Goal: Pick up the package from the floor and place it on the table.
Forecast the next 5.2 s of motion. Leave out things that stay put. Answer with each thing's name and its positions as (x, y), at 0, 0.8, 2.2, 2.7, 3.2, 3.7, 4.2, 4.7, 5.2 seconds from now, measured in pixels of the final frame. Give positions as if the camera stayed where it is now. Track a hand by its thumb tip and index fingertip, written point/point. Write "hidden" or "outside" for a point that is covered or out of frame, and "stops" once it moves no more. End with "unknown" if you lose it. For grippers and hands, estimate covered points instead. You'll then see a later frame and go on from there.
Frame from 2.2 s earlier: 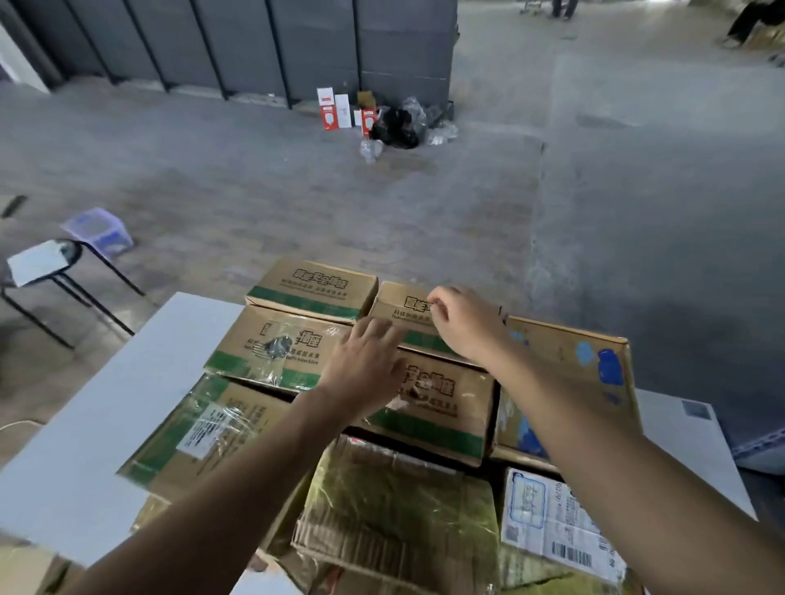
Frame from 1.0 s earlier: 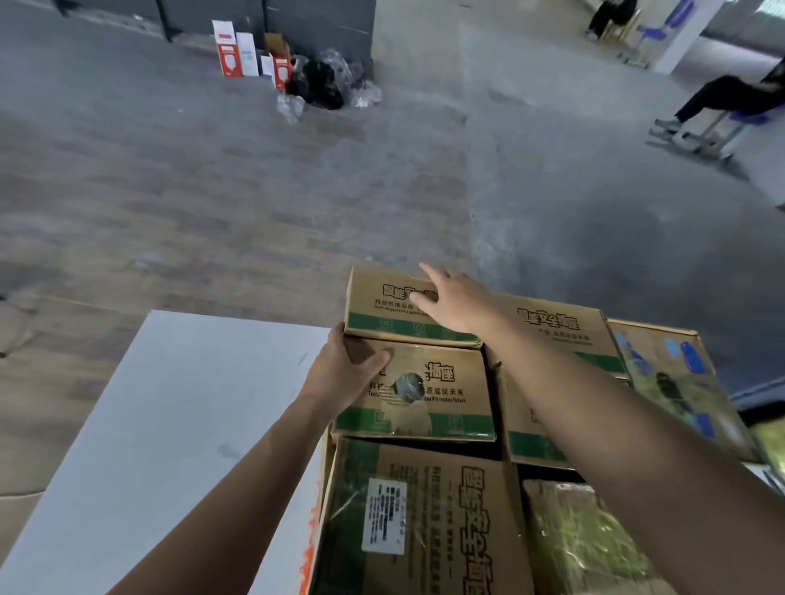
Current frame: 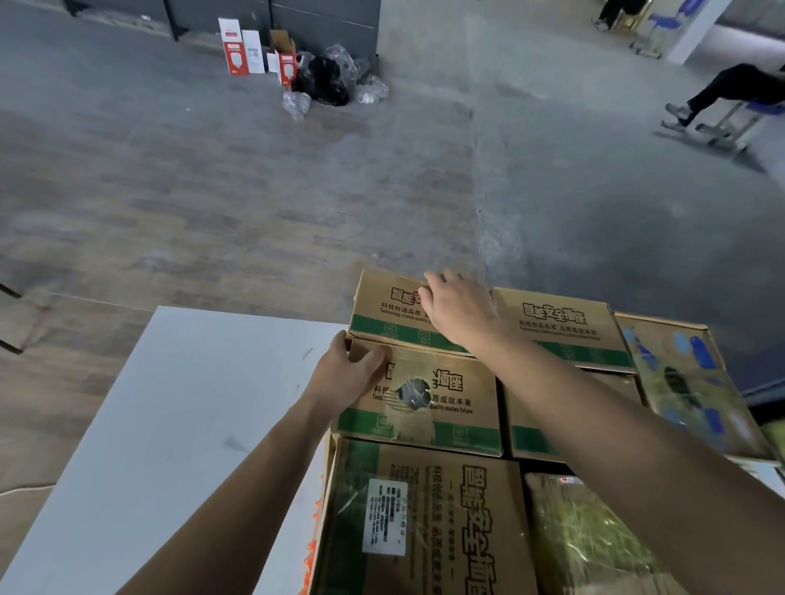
large green-striped box with white label: (424, 521) (424, 521) (424, 521) (424, 521) (426, 543) (426, 549) (415, 562) (408, 551) (420, 556)
left hand: (383, 346)/(364, 334) (368, 420)/(359, 391) (378, 348)/(376, 327) (375, 389)/(371, 367) (358, 428)/(360, 413) (357, 490)/(373, 478) (319, 565)/(346, 538) (321, 589)/(338, 572) outside/(324, 551)
right hand: (421, 284)/(433, 282) (460, 413)/(477, 367) (460, 374)/(473, 336) (460, 392)/(474, 352) (443, 437)/(456, 391) (442, 457)/(445, 421) (420, 526)/(439, 478) (428, 544)/(452, 501) outside

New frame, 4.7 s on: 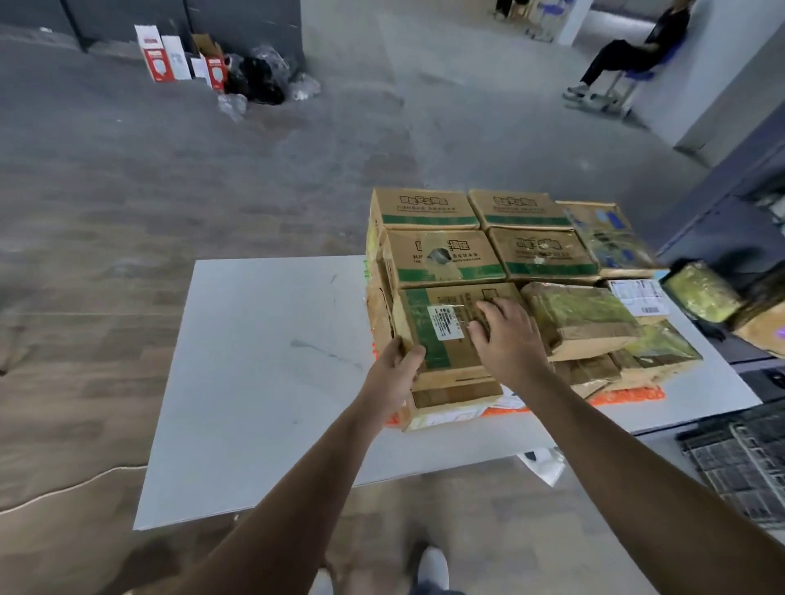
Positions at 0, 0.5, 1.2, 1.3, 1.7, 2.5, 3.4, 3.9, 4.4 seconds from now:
left hand: (421, 345)/(425, 344) (400, 380)/(409, 347) (397, 388)/(405, 349) (400, 390)/(404, 347) (403, 384)/(403, 347) (394, 341)/(403, 319) (389, 282)/(401, 273) (390, 256)/(399, 268) (400, 261)/(403, 269)
right hand: (475, 322)/(482, 304) (514, 380)/(516, 378) (480, 394)/(486, 390) (483, 391)/(489, 387) (489, 386)/(500, 399) (472, 295)/(477, 312) (430, 260)/(437, 239) (436, 256)/(442, 239) (448, 257)/(454, 249)

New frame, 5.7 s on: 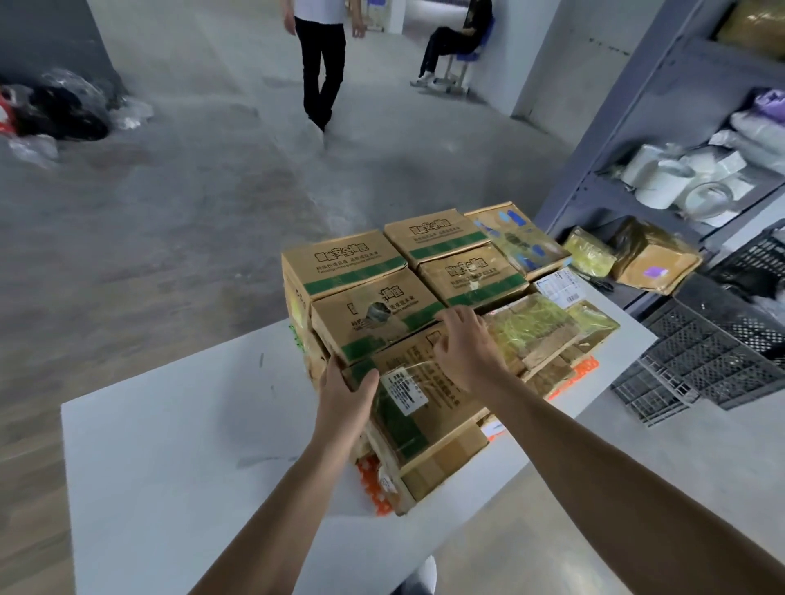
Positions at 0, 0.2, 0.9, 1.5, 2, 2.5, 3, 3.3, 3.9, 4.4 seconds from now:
large green-striped box with white label: (424, 395) (423, 391) (408, 387) (386, 398) stops
cardboard package wrapped in yellow tape: (531, 331) (531, 331) (531, 332) (517, 334) (516, 336) (505, 338) stops
left hand: (385, 368)/(358, 347) (376, 364)/(349, 348) (508, 365)/(481, 330) (539, 360)/(499, 324) (548, 356)/(514, 310) (593, 324)/(566, 291) (566, 298)/(534, 281) (564, 294)/(538, 273) (576, 261)/(554, 242) (573, 250)/(542, 237)
right hand: (439, 335)/(437, 310) (441, 337)/(436, 312) (540, 348)/(525, 326) (567, 346)/(562, 316) (574, 323)/(563, 311) (587, 301)/(571, 289) (579, 287)/(572, 278) (579, 279)/(573, 278) (584, 243)/(580, 249) (522, 202)/(513, 211)

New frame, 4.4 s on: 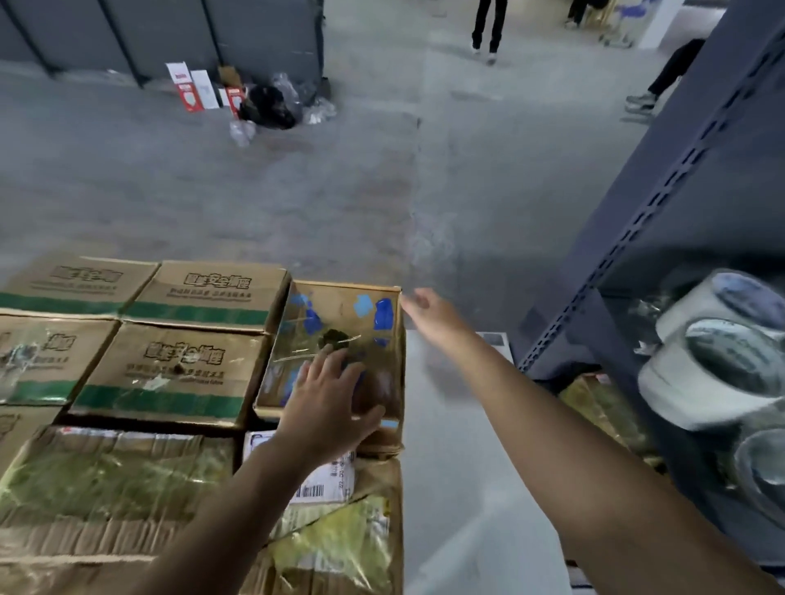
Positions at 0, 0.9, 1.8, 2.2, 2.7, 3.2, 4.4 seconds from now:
small box with white shipping label: (313, 475) (313, 475) (313, 475) (303, 458) (306, 453) (311, 452) (315, 445)
left hand: (388, 408)/(368, 361) (383, 409)/(386, 354) (299, 481)/(268, 379) (272, 501)/(264, 400) (277, 506)/(277, 432) (271, 498)/(276, 437) outside/(294, 580)
right hand: (398, 294)/(406, 302) (389, 283)/(398, 302) (373, 374)/(403, 355) (351, 436)/(364, 427) (379, 483)/(401, 458) (368, 495)/(388, 475) (370, 473)/(395, 444)

